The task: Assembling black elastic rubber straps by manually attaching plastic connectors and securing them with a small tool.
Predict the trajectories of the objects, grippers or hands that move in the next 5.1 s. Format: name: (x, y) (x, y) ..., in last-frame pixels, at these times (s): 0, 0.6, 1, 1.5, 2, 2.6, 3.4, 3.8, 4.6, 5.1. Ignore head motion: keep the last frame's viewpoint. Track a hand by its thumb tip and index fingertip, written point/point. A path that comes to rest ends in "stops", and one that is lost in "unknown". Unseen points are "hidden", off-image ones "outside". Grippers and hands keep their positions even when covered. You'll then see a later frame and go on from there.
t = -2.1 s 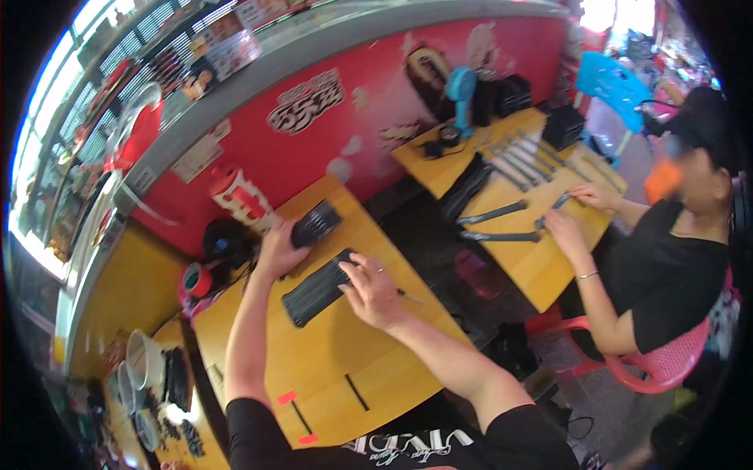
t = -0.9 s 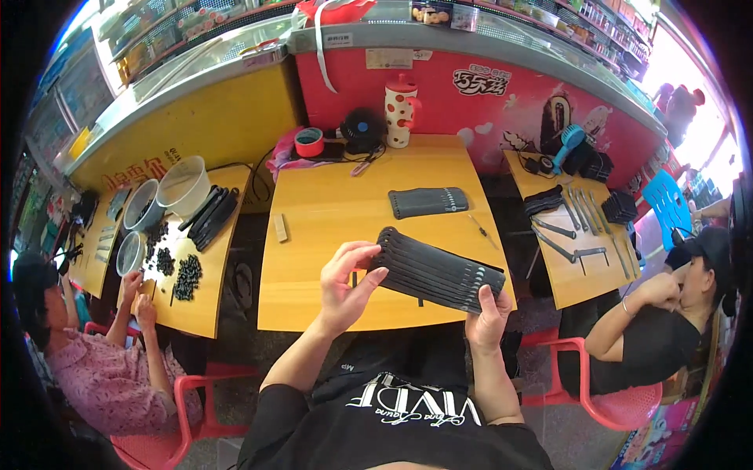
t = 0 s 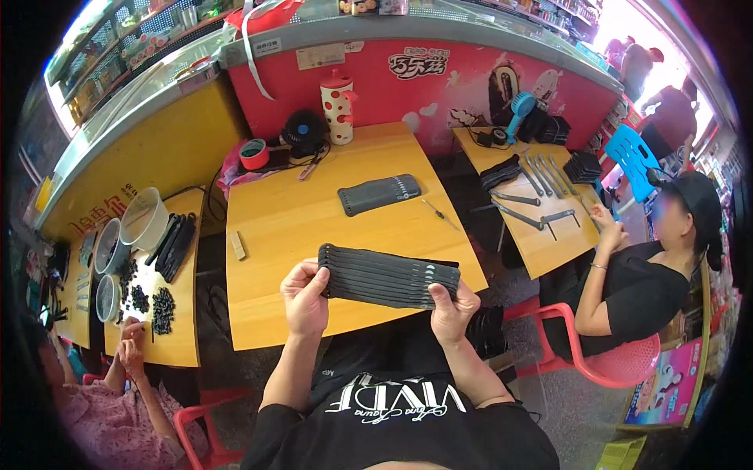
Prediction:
stack of black elastic straps: (388, 278) (391, 281) (388, 280) (381, 298) (400, 252) (381, 138) (387, 135) stops
left hand: (325, 271)/(325, 272) (329, 271)/(331, 273) (329, 273)/(329, 273) (335, 273)/(339, 275) (349, 245)/(355, 236) (359, 138)/(358, 143) (391, 159)/(392, 139) (382, 151)/(389, 139) (363, 208)/(361, 182) (359, 223)/(360, 208)
right hand: (432, 283)/(431, 277) (433, 284)/(436, 273) (431, 274)/(451, 258) (423, 283)/(437, 264) (459, 254)/(466, 237) (425, 273)/(430, 260) (420, 279)/(425, 269) (424, 279)/(428, 270) (423, 261)/(425, 259) (426, 262)/(427, 261)

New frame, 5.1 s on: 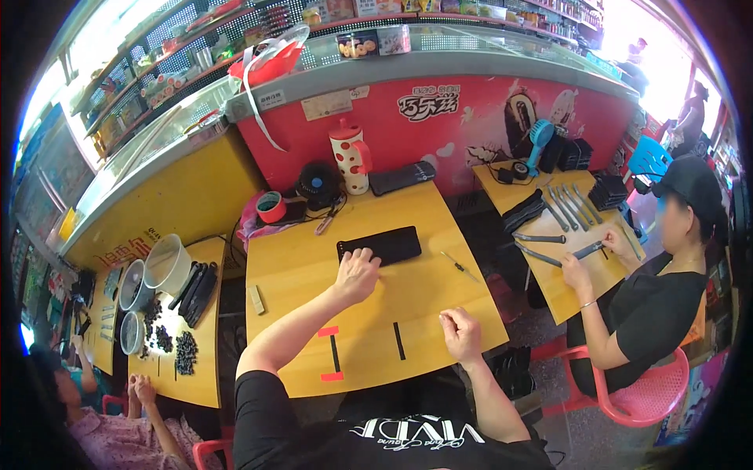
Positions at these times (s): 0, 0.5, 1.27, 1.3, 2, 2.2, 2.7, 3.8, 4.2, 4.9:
stack of black elastic straps: (380, 248) (385, 251) (384, 240) (385, 239) (386, 242) (387, 236) (391, 236) (393, 231) (397, 233) (396, 238)
left hand: (377, 277)/(377, 261) (376, 272)/(374, 247) (381, 271)/(377, 240) (382, 270)/(378, 240) (372, 261)/(373, 246) (366, 247)/(368, 238) (381, 235)/(374, 216) (403, 249)/(397, 219) (404, 252)/(400, 223) (397, 189)/(401, 180)

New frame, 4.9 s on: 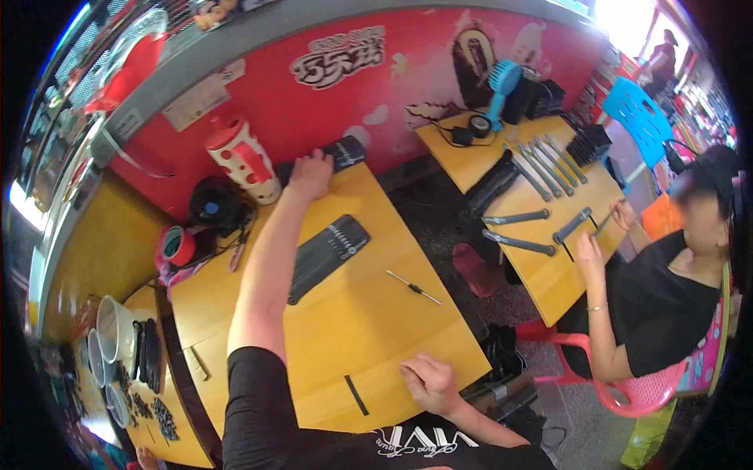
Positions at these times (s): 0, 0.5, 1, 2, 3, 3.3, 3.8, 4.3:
stack of black elastic straps: (322, 161) (325, 163) (327, 174) (308, 214) (317, 248) (318, 249) (321, 231) (326, 166)
left hand: (321, 178)/(325, 163) (321, 175)/(325, 162) (321, 186)/(330, 163) (303, 228)/(312, 195) (312, 268)/(319, 234) (319, 281)/(315, 239) (342, 243)/(331, 212) (344, 173)/(338, 151)

